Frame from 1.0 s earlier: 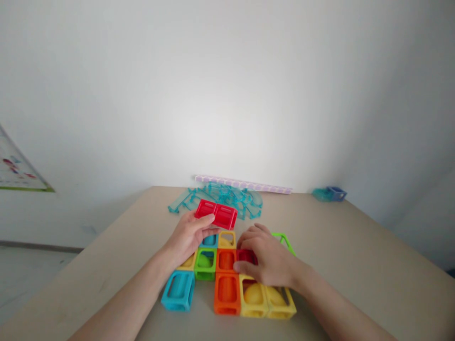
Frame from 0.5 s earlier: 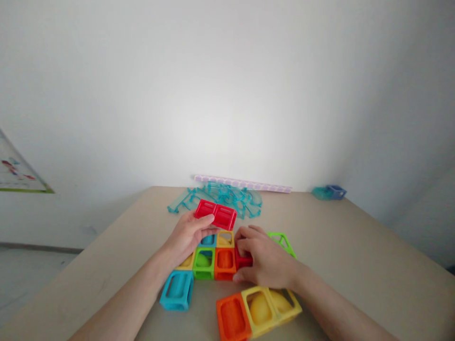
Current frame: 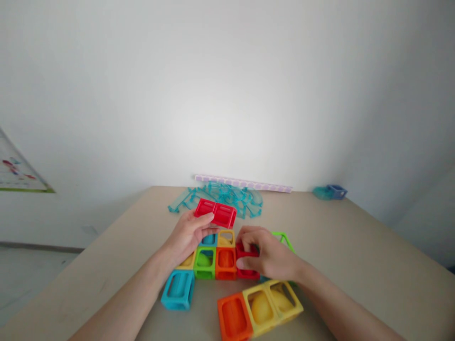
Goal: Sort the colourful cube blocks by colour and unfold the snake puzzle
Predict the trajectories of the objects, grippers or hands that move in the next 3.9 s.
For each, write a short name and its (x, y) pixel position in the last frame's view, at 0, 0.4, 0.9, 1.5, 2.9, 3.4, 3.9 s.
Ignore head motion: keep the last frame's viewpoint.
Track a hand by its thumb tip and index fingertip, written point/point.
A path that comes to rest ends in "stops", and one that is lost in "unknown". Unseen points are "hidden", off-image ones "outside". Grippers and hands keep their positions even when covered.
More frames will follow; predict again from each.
red cube block: (205, 210) (205, 210) (204, 214) (202, 215) (199, 211) (192, 210) (198, 211)
red cube block: (225, 216) (225, 216) (224, 216) (221, 216) (212, 209) (204, 204) (214, 210)
red cube block: (247, 263) (249, 241) (246, 220) (242, 216) (231, 205) (222, 198) (233, 209)
blue cube block: (265, 278) (265, 278) (265, 278) (265, 278) hidden (249, 257) (246, 262)
orange cube block: (235, 317) (235, 317) (235, 317) (235, 317) (200, 290) stops
yellow cube block: (261, 309) (261, 309) (261, 309) (261, 309) (224, 291) stops
yellow cube block: (285, 299) (285, 299) (285, 299) (285, 299) (247, 298) (251, 292) (251, 292)
green cube block: hidden hidden (256, 241) (256, 241) (256, 241) (254, 239) (243, 240)
green cube block: (280, 240) (280, 240) (280, 240) (280, 240) (280, 240) (269, 239) (258, 237)
green cube block: (291, 254) (291, 254) (291, 254) (291, 254) hidden (272, 276) (268, 272)
left hand: (216, 215)/(220, 211) (215, 214)/(220, 211) (214, 215)/(219, 212) (213, 213)/(218, 211) (205, 207)/(211, 205) (197, 203)/(204, 201) (206, 209)/(211, 207)
right hand: (238, 265)/(255, 256) (245, 225)/(254, 240) (253, 218)/(243, 226) (245, 228)/(238, 227) (238, 319)/(233, 301) (256, 228)/(261, 230) (242, 229)/(248, 206)

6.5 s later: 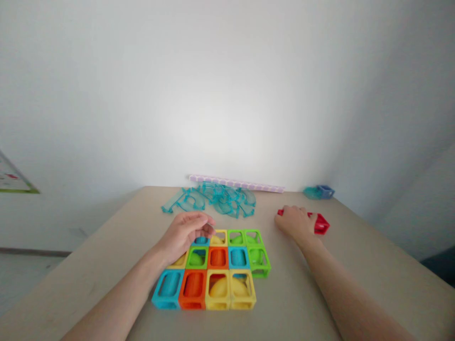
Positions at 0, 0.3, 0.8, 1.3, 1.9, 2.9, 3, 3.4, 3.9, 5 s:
blue cube block: (201, 240) (201, 240) (201, 240) (201, 240) (202, 238) (197, 225) stops
yellow cube block: (242, 289) (242, 289) (242, 289) (242, 289) (242, 289) (242, 289) (242, 289) (246, 283) (242, 280) (242, 280)
yellow cube block: (219, 238) (219, 238) (219, 238) (219, 238) (219, 238) (219, 238) (219, 238) (220, 235) (207, 238) (207, 238)
left hand: (208, 219)/(213, 224) (202, 215)/(208, 218) (208, 225)/(207, 233) (210, 226)/(203, 236) (203, 215)/(200, 232) (189, 203)/(194, 221) (188, 202)/(192, 222) (190, 202)/(193, 222) stops
right hand: (282, 216)/(284, 215) (285, 219)/(285, 216) (244, 223)/(240, 220) (229, 239)/(225, 231) (229, 236)/(225, 231) (239, 229)/(233, 227) (251, 221)/(250, 222) (250, 226)/(250, 231) (249, 226)/(248, 229) (248, 224)/(245, 226)

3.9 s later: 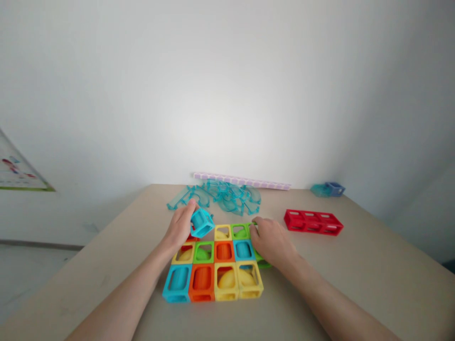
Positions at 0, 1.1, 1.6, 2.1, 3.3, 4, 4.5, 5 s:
blue cube block: (178, 281) (178, 281) (174, 281) (169, 275) (223, 222) stops
left hand: (195, 200)/(196, 219) (197, 201)/(196, 220) (197, 201)/(196, 220) (196, 201)/(193, 220) (213, 223)/(213, 219) stops
right hand: (254, 224)/(253, 226) (253, 222)/(251, 224) (173, 301)/(181, 278) (183, 263)/(189, 273) (245, 226)/(236, 220) (240, 236)/(232, 238) (239, 239)/(233, 243) (237, 246)/(222, 243)

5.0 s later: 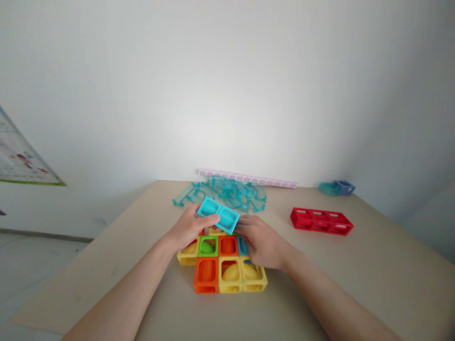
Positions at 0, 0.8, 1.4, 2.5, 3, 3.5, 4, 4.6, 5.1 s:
blue cube block: (243, 246) (243, 246) (247, 246) (246, 245) (249, 226) (251, 230) (244, 221) (245, 219) (249, 223)
right hand: (244, 243)/(228, 239) (246, 240)/(233, 231) (238, 255)/(243, 242) (240, 246)/(258, 243) (248, 222)/(263, 229) (248, 219)/(267, 231) (249, 215)/(265, 234) (249, 211)/(255, 235) (236, 229)/(236, 204)

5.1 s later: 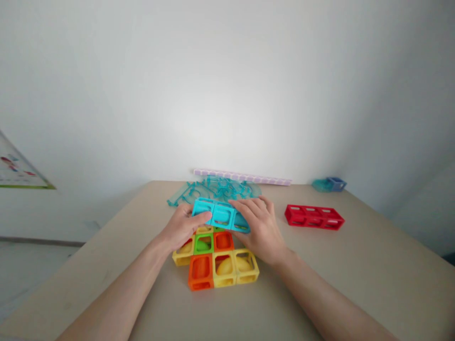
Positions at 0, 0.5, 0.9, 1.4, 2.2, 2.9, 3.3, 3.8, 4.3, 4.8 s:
red cube block: (332, 219) (332, 219) (332, 219) (332, 218) (341, 216) (337, 217) stops
blue cube block: (203, 211) (261, 210) (313, 258) (309, 249) (320, 247) (317, 242) stops
blue cube block: (223, 216) (284, 214) (338, 260) (330, 257) (341, 255) (340, 246) stops
blue cube block: (242, 221) (306, 222) (369, 263) hidden hidden (366, 250) stops
left hand: (212, 214)/(216, 214) (203, 205)/(210, 207) (203, 206)/(208, 207) (202, 206)/(206, 208) (203, 206)/(209, 210) (192, 201)/(198, 203) (203, 207)/(202, 219) (208, 209)/(196, 225) (207, 207)/(202, 219) (194, 195)/(194, 213)
right hand: (231, 227)/(230, 202) (289, 225)/(288, 207) (351, 265)/(333, 234) (299, 225)/(298, 209) (311, 223)/(310, 204) (210, 253)/(208, 228) (226, 235)/(224, 218) (225, 236)/(224, 220) (224, 235)/(223, 220) (223, 237)/(222, 224)

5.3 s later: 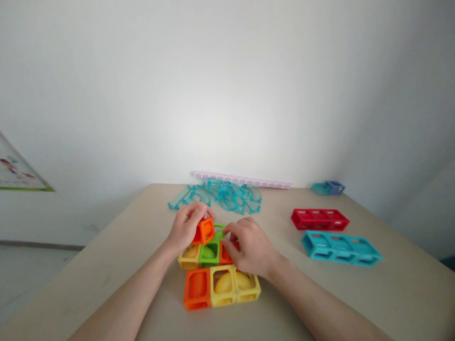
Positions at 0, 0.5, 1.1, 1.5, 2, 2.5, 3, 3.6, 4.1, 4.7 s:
orange cube block: (204, 231) (202, 229) (204, 229) (202, 230) (209, 221) (210, 210) (205, 224) (196, 219) (199, 217) (191, 215)
orange cube block: (228, 251) (230, 249) (235, 242) (234, 229) (229, 218) (231, 214) (227, 221) (215, 210) (216, 207) (211, 207)
orange cube block: (198, 289) (198, 289) (198, 289) (198, 289) (198, 289) (198, 289) (198, 289) (198, 289) (194, 286) (245, 215)
left hand: (206, 205)/(205, 220) (207, 204)/(207, 218) (207, 207)/(209, 219) (206, 210)/(210, 216) (211, 216)/(215, 199) (214, 220)/(213, 196) (215, 223)/(218, 214) (208, 211)/(207, 210) (209, 215)/(208, 212) (202, 211)/(204, 205)
right hand: (225, 243)/(225, 238) (221, 262)/(237, 253) (229, 232)/(243, 244) (236, 222)/(237, 235) (231, 231)/(227, 227) (235, 226)/(231, 219) (230, 234)/(226, 221) (213, 252)/(226, 212) (193, 291)/(201, 281) (249, 219)/(240, 210)

